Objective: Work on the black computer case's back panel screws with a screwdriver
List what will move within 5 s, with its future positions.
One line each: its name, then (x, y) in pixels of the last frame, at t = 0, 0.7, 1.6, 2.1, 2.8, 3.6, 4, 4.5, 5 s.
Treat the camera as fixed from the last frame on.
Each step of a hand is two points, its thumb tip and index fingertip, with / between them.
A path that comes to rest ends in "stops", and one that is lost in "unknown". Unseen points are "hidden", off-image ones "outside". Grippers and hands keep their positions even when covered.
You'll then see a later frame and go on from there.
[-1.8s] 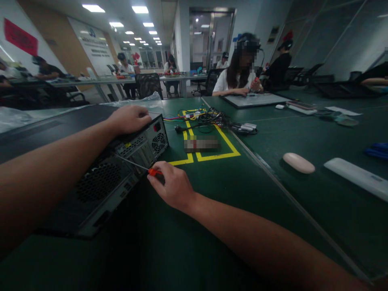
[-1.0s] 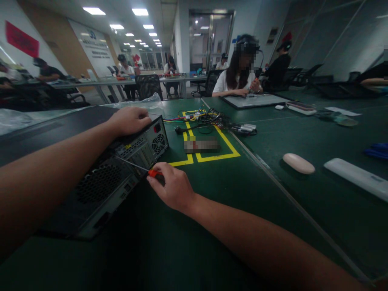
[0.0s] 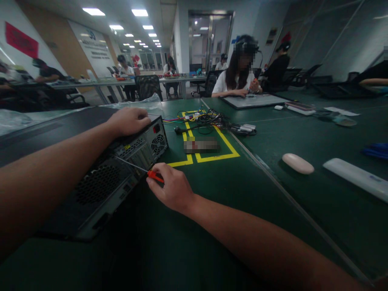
left hand: (150, 119)/(146, 124) (149, 120)/(145, 125) (149, 120)/(145, 124) (150, 121)/(150, 123) (146, 104)/(136, 77) (141, 113)/(135, 115) (146, 114)/(138, 122) (146, 114)/(139, 124) (145, 117)/(139, 125)

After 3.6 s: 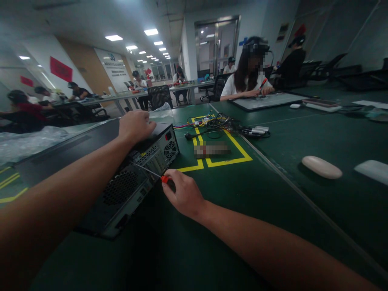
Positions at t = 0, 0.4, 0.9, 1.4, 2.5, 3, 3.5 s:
left hand: (154, 122)/(149, 124) (158, 123)/(152, 131) stops

